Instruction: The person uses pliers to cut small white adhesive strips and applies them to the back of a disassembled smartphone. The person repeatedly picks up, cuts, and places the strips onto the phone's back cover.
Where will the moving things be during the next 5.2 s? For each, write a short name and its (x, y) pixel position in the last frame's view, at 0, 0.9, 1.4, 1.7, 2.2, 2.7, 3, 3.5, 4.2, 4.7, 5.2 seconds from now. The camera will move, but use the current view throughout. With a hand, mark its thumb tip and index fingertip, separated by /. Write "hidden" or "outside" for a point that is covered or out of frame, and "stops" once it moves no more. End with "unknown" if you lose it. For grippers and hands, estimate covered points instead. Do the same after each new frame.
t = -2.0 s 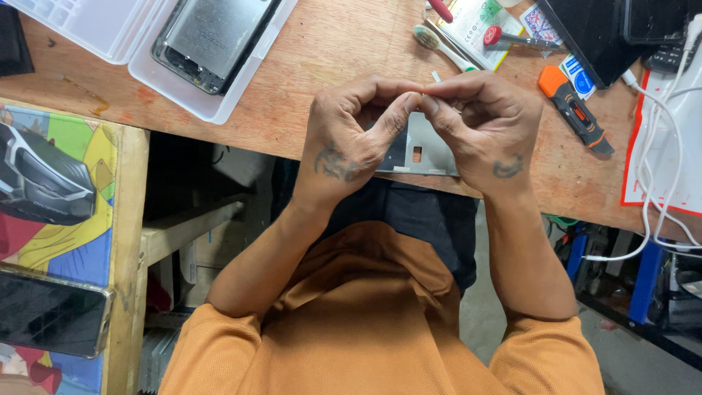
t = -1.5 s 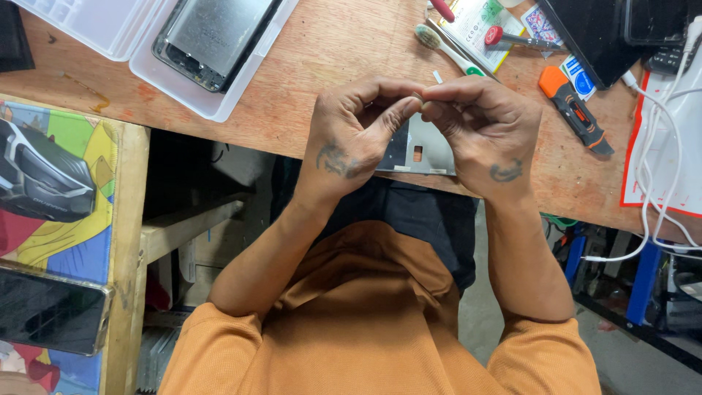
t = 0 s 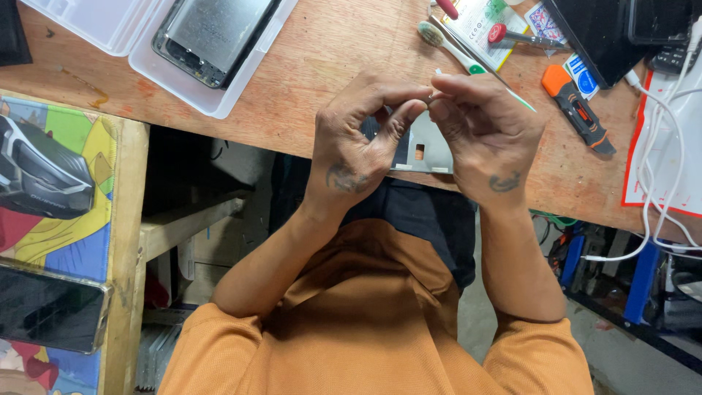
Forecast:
small white adhesive strip: (429, 99) (421, 107) (413, 108) (412, 108) (412, 106) (413, 107) (412, 107) (415, 107) stops
left hand: (424, 108)/(426, 88) (375, 104)/(384, 80) (391, 114)/(392, 102) (390, 113)/(393, 105) (391, 114)/(398, 105) (391, 115)/(396, 105) (391, 116)/(402, 109) (389, 121)/(413, 106) (391, 118)/(408, 108) (389, 123)/(408, 111) (383, 126)/(403, 112)
right hand: (432, 107)/(441, 85) (434, 110)/(444, 107) (422, 111)/(439, 115) (420, 108)/(440, 112) (423, 105)/(436, 109) (423, 107)/(437, 109) (423, 108)/(436, 110) (422, 107)/(436, 109) (421, 105)/(435, 108) (433, 118)/(444, 109) (418, 117)/(419, 105)

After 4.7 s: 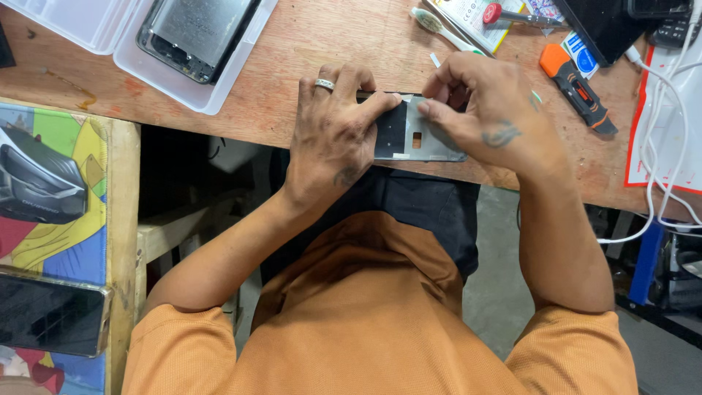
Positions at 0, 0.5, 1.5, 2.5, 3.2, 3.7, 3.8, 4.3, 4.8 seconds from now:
small white adhesive strip: (434, 59) (434, 59) (434, 59) (434, 59) (434, 59) (441, 60) (443, 60) (450, 61) (477, 72)
white adhesive backing paper: hidden hidden (419, 97) (448, 43) stops
left hand: (377, 113)/(395, 100) (371, 116)/(391, 100) (371, 119)/(392, 101) (371, 114)/(401, 97) (364, 108)/(382, 83) (371, 119)/(399, 108) (374, 121)/(395, 108) (365, 119)/(383, 109) (351, 119)/(368, 112)
right hand: (422, 105)/(432, 96) (407, 105)/(407, 92) (440, 92)/(439, 80) (459, 73)/(454, 63) (477, 78)/(472, 69) (454, 73)/(447, 65) (461, 72)/(452, 65) (459, 60)/(462, 51) (486, 68)/(506, 34)

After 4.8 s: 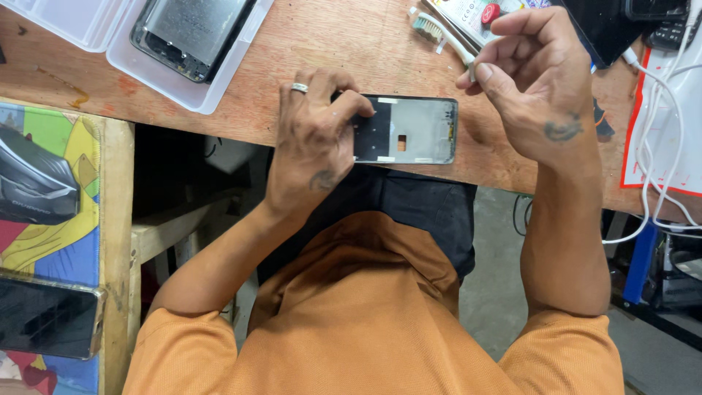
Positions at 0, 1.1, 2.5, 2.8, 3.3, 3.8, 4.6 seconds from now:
small white adhesive strip: (473, 72) (449, 73) (452, 84) (447, 84) (437, 83) (436, 78) (434, 89)
left hand: (347, 121)/(364, 113) (442, 74)/(437, 80) (457, 102)/(440, 81) (444, 95)/(445, 74) (430, 81)/(429, 83) (428, 75)/(428, 79) (428, 85)/(426, 94)
right hand: (482, 68)/(501, 33) (454, 83)/(463, 71) (450, 94)/(469, 79) (443, 95)/(454, 74) (442, 99)/(455, 80) (519, 64)/(528, 38) (431, 93)/(447, 79)

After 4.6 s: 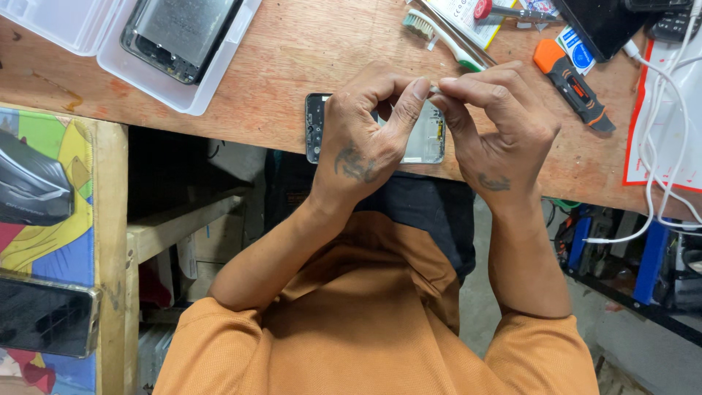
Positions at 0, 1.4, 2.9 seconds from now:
small white adhesive strip: (433, 89) (417, 99) (418, 98)
left hand: (427, 84)/(426, 93) (385, 108)/(404, 76) (393, 116)/(411, 99)
right hand: (430, 93)/(446, 78) (428, 98)/(437, 103) (429, 92)/(439, 97)

